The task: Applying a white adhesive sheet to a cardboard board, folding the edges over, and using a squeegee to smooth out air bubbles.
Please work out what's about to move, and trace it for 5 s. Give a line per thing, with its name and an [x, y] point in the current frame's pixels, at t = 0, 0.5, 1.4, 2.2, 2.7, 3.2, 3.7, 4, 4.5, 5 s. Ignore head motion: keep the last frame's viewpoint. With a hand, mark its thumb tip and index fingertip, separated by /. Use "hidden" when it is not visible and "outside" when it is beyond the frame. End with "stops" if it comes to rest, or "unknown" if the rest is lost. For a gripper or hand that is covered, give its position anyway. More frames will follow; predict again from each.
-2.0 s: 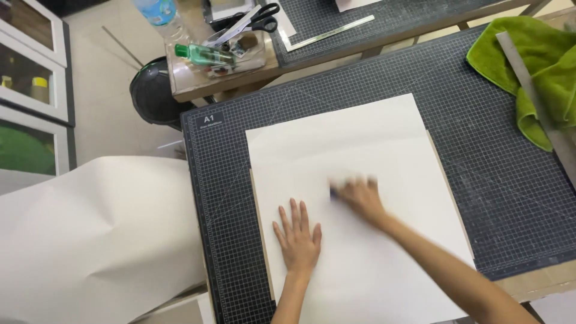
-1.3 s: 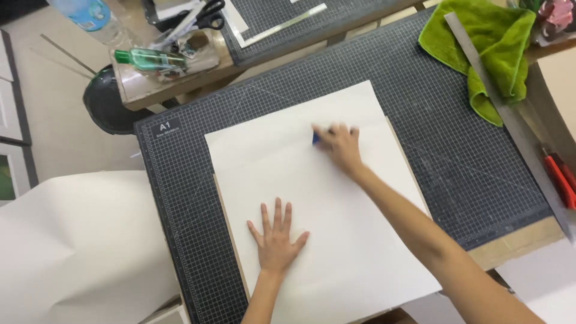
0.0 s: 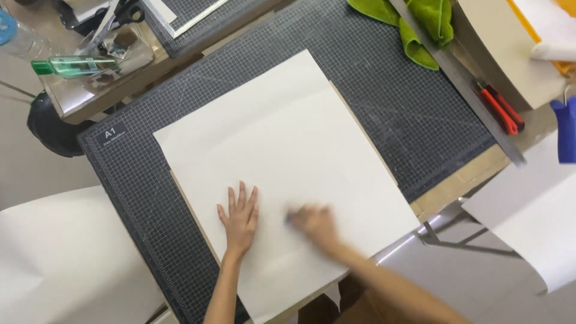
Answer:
blue squeegee: [293, 217] [234, 257] [400, 178] [298, 81] [272, 120] [159, 164] [199, 141] [242, 116] [312, 79] [293, 86]
left hand: [256, 207]/[255, 188] [238, 203]/[250, 190] [253, 207]/[253, 190] [315, 131]/[295, 115] [316, 131]/[299, 125] [314, 133]/[296, 116] [326, 138]/[309, 125] [329, 138]/[307, 115] [331, 134]/[313, 116] [331, 133]/[313, 115]
right hand: [300, 219]/[294, 207] [242, 261]/[237, 246] [391, 180]/[405, 167] [299, 88]/[290, 76] [271, 123]/[261, 121] [160, 172]/[146, 161] [201, 149]/[188, 139] [242, 123]/[231, 114] [312, 86]/[299, 77] [296, 90]/[282, 85]

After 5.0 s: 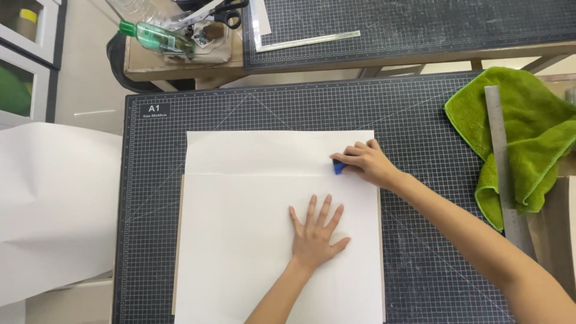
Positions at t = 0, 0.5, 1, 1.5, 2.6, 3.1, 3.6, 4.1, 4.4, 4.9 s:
blue squeegee: [342, 166] [392, 167] [368, 177] [334, 170] [380, 230] [375, 304] [351, 311] [337, 282] [339, 240] [341, 188]
left hand: [350, 239]/[343, 209] [351, 238]/[343, 206] [247, 243]/[236, 214] [222, 245]/[201, 212] [223, 245]/[204, 213] [210, 247]/[204, 218] [220, 257]/[209, 223] [232, 254]/[217, 220] [296, 285]/[284, 255] [321, 304]/[320, 277]
right hand: [342, 172]/[332, 158] [391, 171]/[383, 154] [360, 174]/[376, 163] [328, 180]/[333, 165] [367, 235]/[373, 232] [363, 296]/[385, 292] [340, 309]/[351, 300] [340, 279]/[335, 269] [339, 250]/[336, 236] [336, 196]/[336, 181]

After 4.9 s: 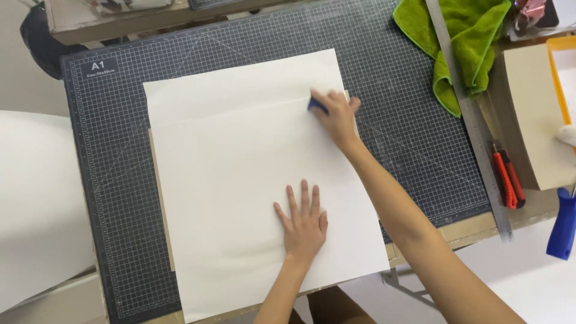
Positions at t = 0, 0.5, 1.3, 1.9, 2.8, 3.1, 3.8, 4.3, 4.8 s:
blue squeegee: [318, 105] [321, 135] [333, 93] [335, 68] [263, 129] [200, 124] [201, 223] [171, 253] [179, 267]
left hand: [323, 213]/[317, 187] [323, 210]/[312, 185] [318, 208]/[307, 184] [319, 209]/[307, 184] [245, 260]/[238, 232] [241, 263]/[232, 235] [241, 262]/[231, 233] [236, 265]/[231, 245] [248, 312]/[257, 277]
right hand: [315, 116]/[312, 99] [326, 142]/[320, 133] [338, 102]/[330, 94] [331, 77]/[332, 58] [273, 139]/[268, 126] [212, 133]/[190, 122] [211, 203]/[196, 199] [179, 238]/[155, 239] [198, 250]/[166, 263]

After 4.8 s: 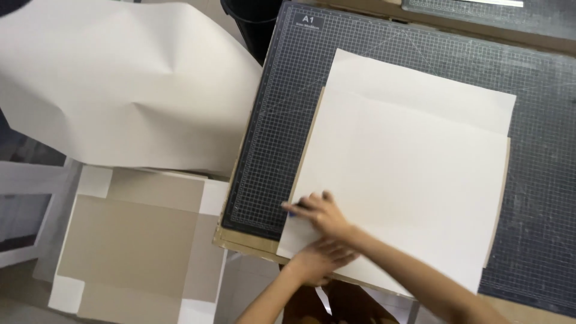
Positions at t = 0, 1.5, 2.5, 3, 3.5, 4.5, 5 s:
blue squeegee: [299, 209] [480, 277] [480, 288] [458, 267] [405, 251] [330, 231] [323, 225]
left hand: [329, 277]/[359, 253] [341, 285]/[362, 258] [390, 213]/[386, 154] [388, 212]/[386, 155] [385, 211]/[385, 154] [380, 207]/[380, 152] [379, 207]/[380, 152]
right hand: [317, 204]/[293, 199] [478, 280]/[466, 269] [473, 295]/[460, 280] [454, 275]/[443, 263] [402, 259]/[392, 247] [325, 239]/[317, 228] [303, 229]/[301, 220]

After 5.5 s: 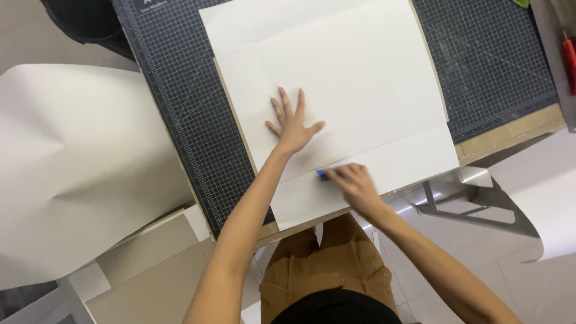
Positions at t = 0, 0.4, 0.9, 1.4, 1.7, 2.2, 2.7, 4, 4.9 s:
blue squeegee: [327, 174] [315, 142] [355, 136] [491, 95] [368, 131] [324, 167] [315, 169] [301, 43] [296, 127]
left hand: [322, 129]/[300, 93] [280, 161]/[275, 140] [275, 162]/[277, 138] [273, 162]/[275, 140] [268, 147]/[242, 146] [277, 142]/[247, 141] [275, 141]/[253, 131] [264, 142]/[231, 123] [282, 166]/[273, 149]
right hand: [343, 174]/[330, 166] [322, 148]/[326, 133] [352, 146]/[359, 129] [482, 98]/[506, 81] [366, 136]/[377, 113] [319, 167]/[328, 140] [312, 171]/[320, 149] [300, 53]/[305, 28] [305, 136]/[293, 132]

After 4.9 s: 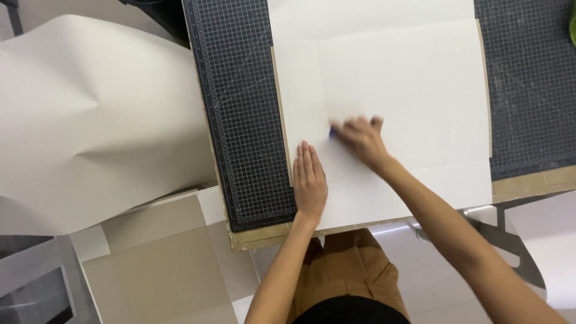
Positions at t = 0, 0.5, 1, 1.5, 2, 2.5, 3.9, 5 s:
blue squeegee: [337, 131] [332, 64] [329, 47] [327, 34] [279, 40] [316, 26] [422, 147] [369, 54]
left hand: [318, 168]/[313, 149] [313, 174]/[314, 150] [312, 174]/[311, 148] [313, 170]/[312, 145] [312, 168]/[312, 147] [311, 169]/[312, 148] [346, 191]/[336, 163] [340, 105]/[333, 87]
right hand: [343, 142]/[333, 135] [330, 80]/[327, 60] [328, 59]/[325, 41] [324, 45]/[321, 25] [279, 40]/[291, 18] [307, 37]/[307, 11] [418, 155]/[426, 142] [365, 74]/[363, 61]

